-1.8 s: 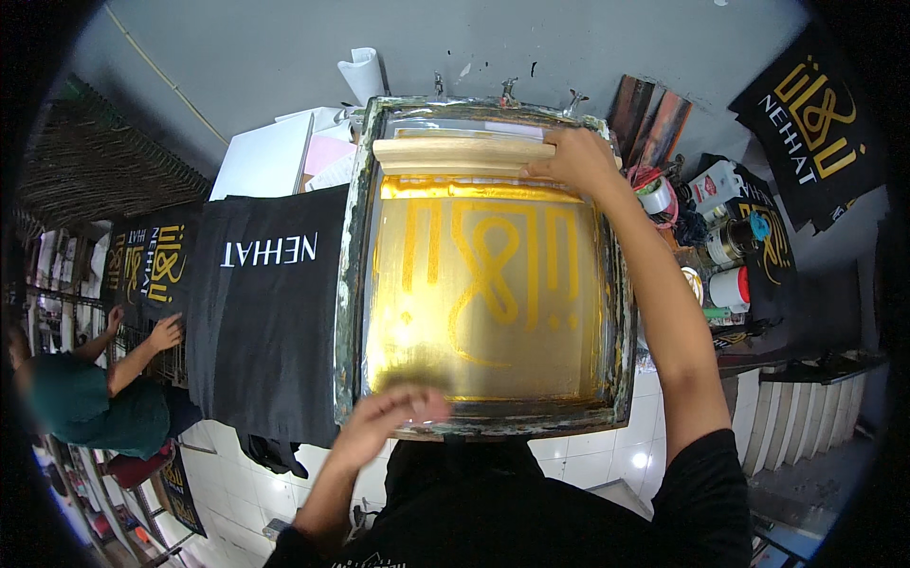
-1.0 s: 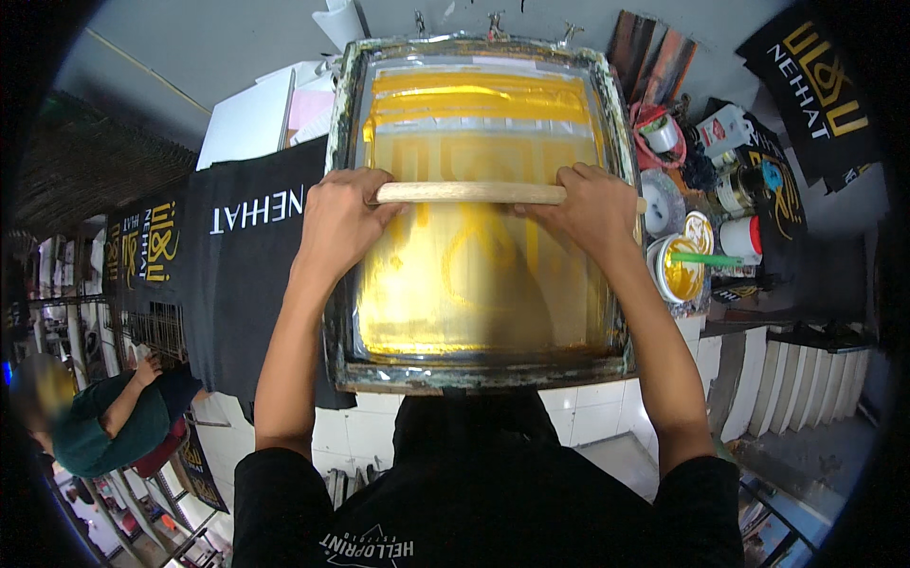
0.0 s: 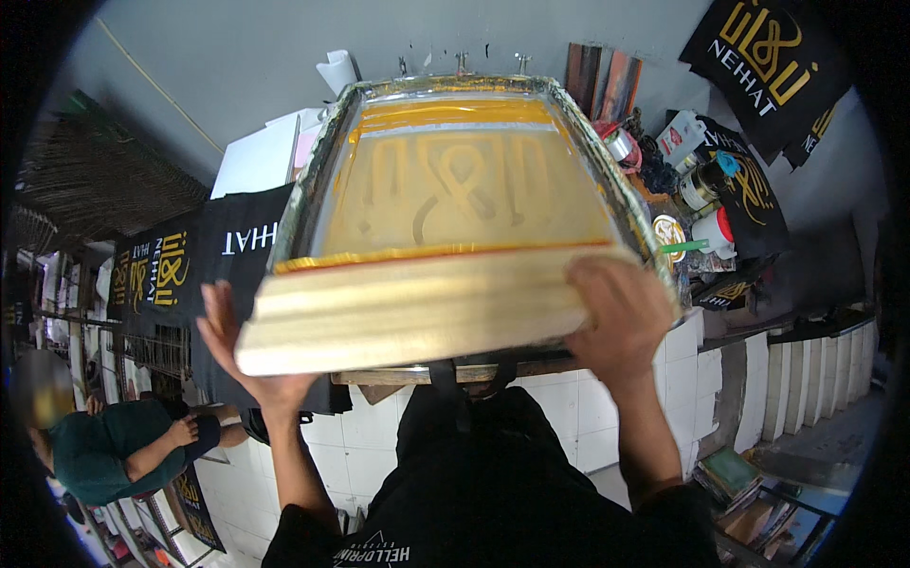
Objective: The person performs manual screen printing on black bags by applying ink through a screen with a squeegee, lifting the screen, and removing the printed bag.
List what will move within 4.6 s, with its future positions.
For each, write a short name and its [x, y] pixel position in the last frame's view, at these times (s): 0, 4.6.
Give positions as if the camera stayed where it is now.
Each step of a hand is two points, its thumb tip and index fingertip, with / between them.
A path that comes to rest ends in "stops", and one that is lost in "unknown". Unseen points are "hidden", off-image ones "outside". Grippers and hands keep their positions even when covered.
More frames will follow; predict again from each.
screen printing frame: [462, 206] [448, 5]
black NEHHAT tote bag: [235, 284] [476, 241]
left hand: [341, 365]/[207, 314] [560, 134]/[523, 94]
right hand: [579, 299]/[579, 276] outside

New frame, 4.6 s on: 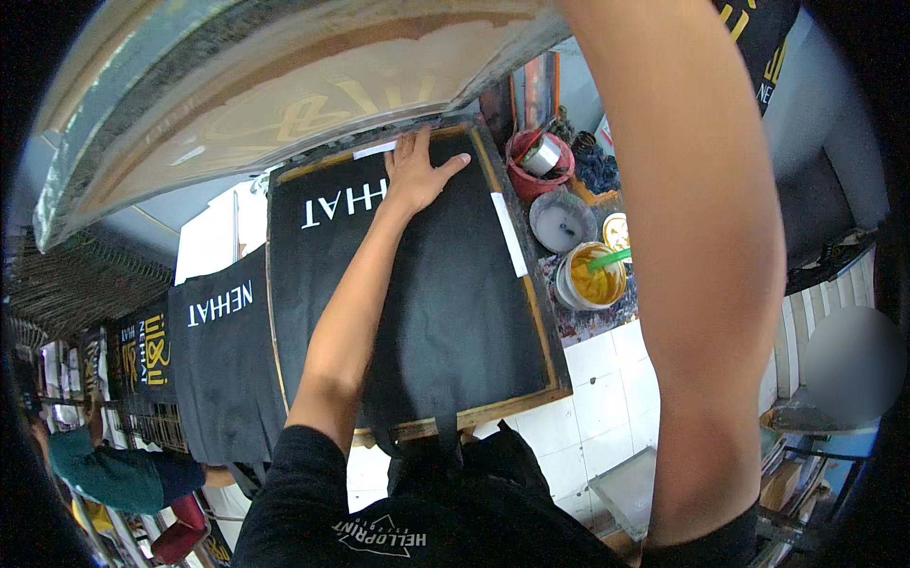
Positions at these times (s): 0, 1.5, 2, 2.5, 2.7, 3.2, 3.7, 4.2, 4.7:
wooden squeegee: hidden [394, 361] [358, 166] [369, 185] [352, 153] [359, 164] [366, 235] [383, 355] [403, 396]
screen printing frame: [306, 71] [408, 269] stops
left hand: [469, 163]/[427, 128] [374, 441]/[388, 432] [363, 442]/[396, 439] [286, 231]/[276, 197] [299, 176]/[298, 161] [304, 187]/[299, 182] [306, 261]/[299, 249] [317, 378]/[310, 361] [346, 440]/[261, 385]
right hand: outside [457, 352]/[456, 334] [394, 167]/[408, 142] [414, 182]/[418, 163] [398, 153]/[410, 133] [385, 173]/[422, 149] [399, 242]/[432, 213] [443, 354]/[460, 329] [447, 393]/[441, 374]

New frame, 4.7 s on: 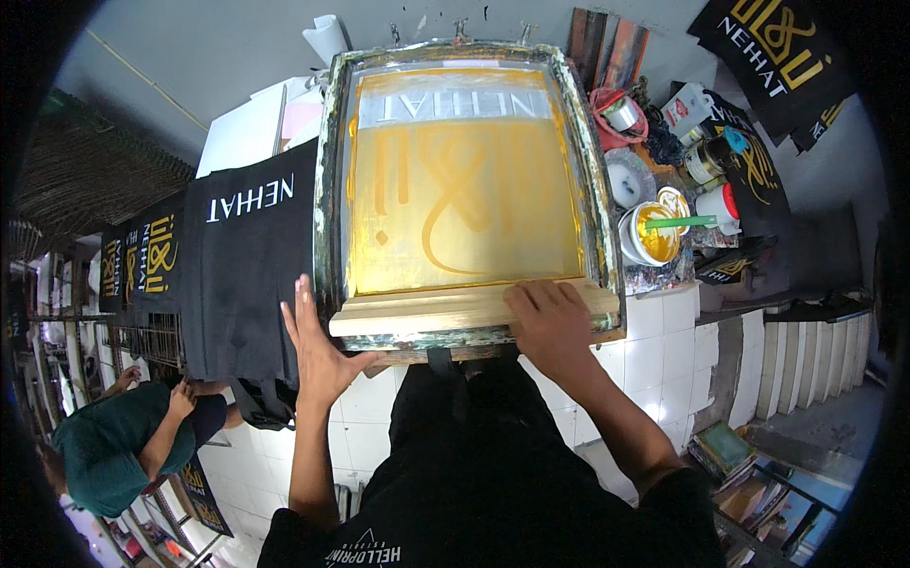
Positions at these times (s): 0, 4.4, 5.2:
screen printing frame: [466, 196] outside [460, 191]
black NEHHAT tote bag: [249, 270] [470, 198] [458, 204]
left hand: [390, 357]/[305, 282] [567, 78]/[515, 41] [436, 356]/[445, 356]

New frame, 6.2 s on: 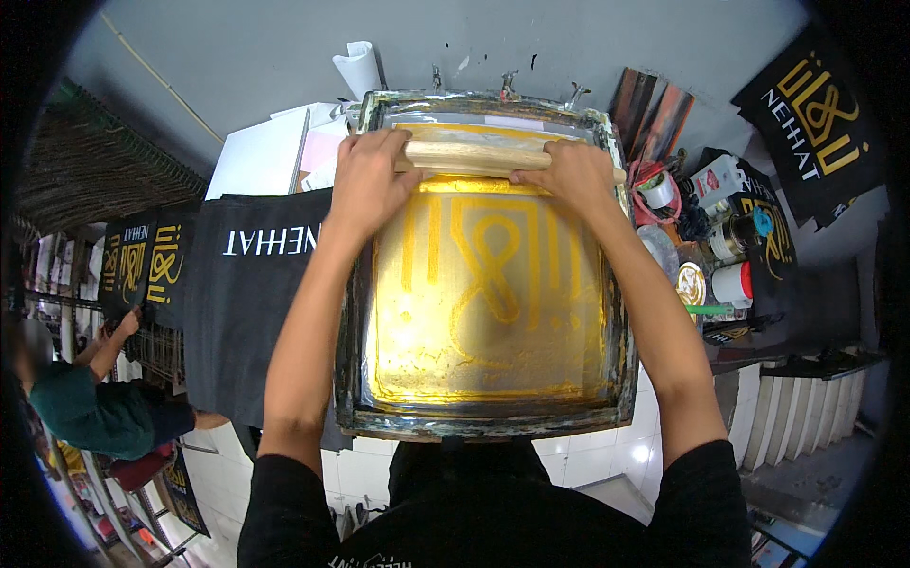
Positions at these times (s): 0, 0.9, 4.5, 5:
wooden squeegee: [491, 158] [492, 358] hidden hidden
black NEHHAT tote bag: [249, 310] [249, 310] [486, 277] [485, 270]
left hand: [421, 167]/[407, 137] [402, 367]/[396, 345] [597, 209]/[549, 141] [598, 202]/[547, 137]
right hand: [511, 183]/[553, 164] [538, 363]/[561, 341] unknown

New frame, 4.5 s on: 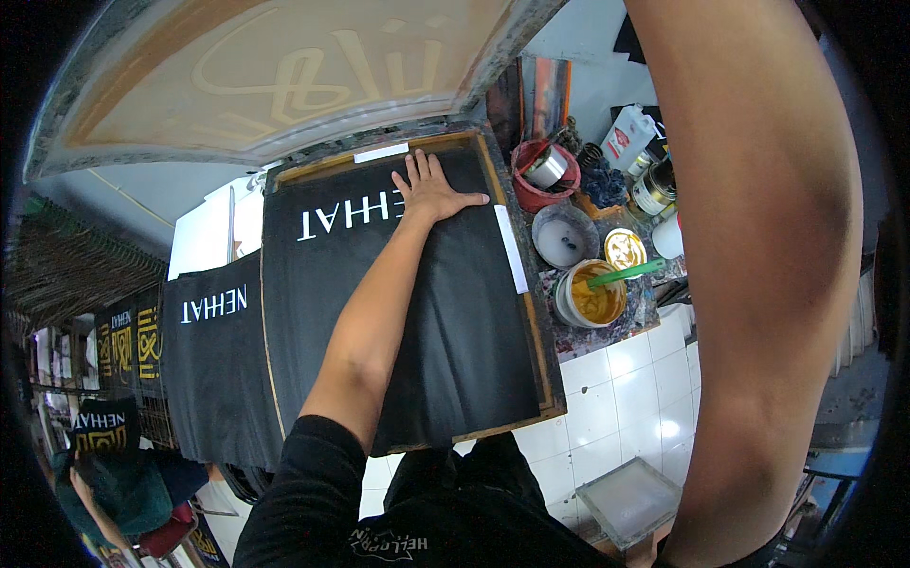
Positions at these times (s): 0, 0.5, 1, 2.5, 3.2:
wooden squeegee: hidden hidden hidden [359, 167] [362, 245]
screen printing frame: hidden hidden [282, 72] [370, 294] [370, 294]
black NEHHAT tote bag: [401, 298] [400, 292] [399, 292] hidden [382, 307]
left hand: [487, 205]/[430, 155] [487, 198]/[428, 152] [447, 150]/[413, 130] [354, 451]/[385, 445] [300, 270]/[292, 255]

